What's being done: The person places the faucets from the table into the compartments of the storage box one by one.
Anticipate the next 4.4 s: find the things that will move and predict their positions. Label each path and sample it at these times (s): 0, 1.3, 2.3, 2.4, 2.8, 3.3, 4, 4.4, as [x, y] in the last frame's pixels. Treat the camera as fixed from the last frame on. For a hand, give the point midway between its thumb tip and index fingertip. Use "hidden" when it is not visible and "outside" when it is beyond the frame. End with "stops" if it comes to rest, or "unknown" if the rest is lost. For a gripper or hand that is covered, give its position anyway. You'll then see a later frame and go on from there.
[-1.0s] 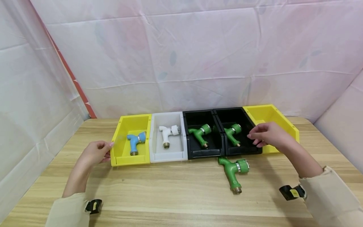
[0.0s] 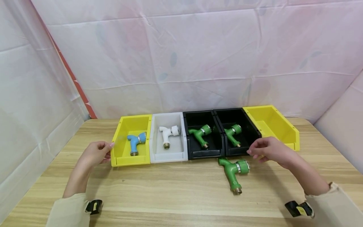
green faucet: [232, 172] [232, 172] [232, 171] [232, 171] [232, 172] [233, 171] [237, 172] [240, 172]
right hand: [257, 154] [252, 166] [252, 168] [252, 168] [252, 168] [252, 167] [255, 165] [259, 164]

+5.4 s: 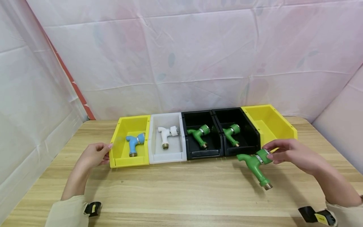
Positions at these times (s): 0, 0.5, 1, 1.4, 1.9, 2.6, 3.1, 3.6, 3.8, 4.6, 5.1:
green faucet: [254, 163] [261, 157] [268, 151] [273, 146] [278, 139] [279, 131] [275, 127] [271, 122] [270, 122] [264, 125] [264, 128]
right hand: [274, 154] [283, 149] [292, 143] [298, 137] [303, 130] [302, 122] [296, 119] [291, 114] [291, 113] [282, 116] [277, 120]

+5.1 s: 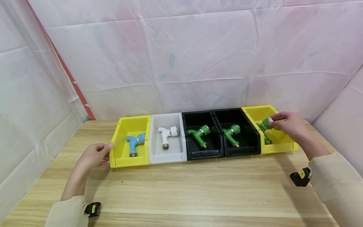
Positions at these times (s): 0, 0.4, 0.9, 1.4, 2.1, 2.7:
right hand: [278, 121] [275, 122] [277, 122] [280, 123] [285, 124] unknown

